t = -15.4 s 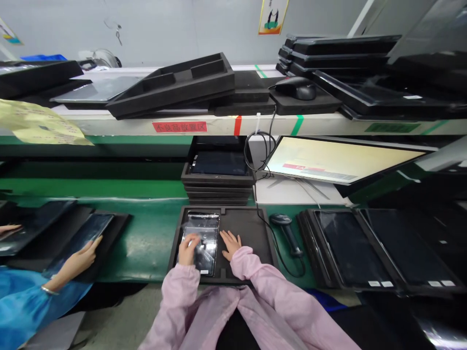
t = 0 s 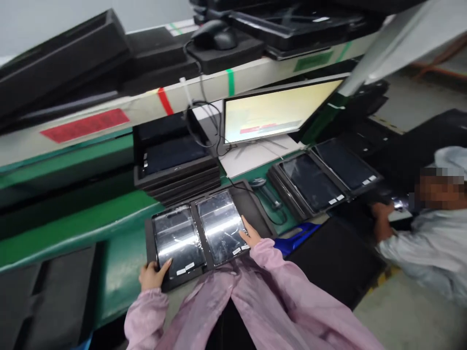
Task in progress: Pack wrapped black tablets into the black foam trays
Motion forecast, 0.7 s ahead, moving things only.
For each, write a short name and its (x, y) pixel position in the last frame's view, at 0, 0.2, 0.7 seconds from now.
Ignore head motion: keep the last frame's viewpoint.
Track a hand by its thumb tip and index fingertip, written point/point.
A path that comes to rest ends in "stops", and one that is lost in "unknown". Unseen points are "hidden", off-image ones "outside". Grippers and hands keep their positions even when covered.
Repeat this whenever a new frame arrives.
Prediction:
left hand: (169, 260)/(159, 266) (168, 261)/(158, 267) (161, 266)/(150, 271)

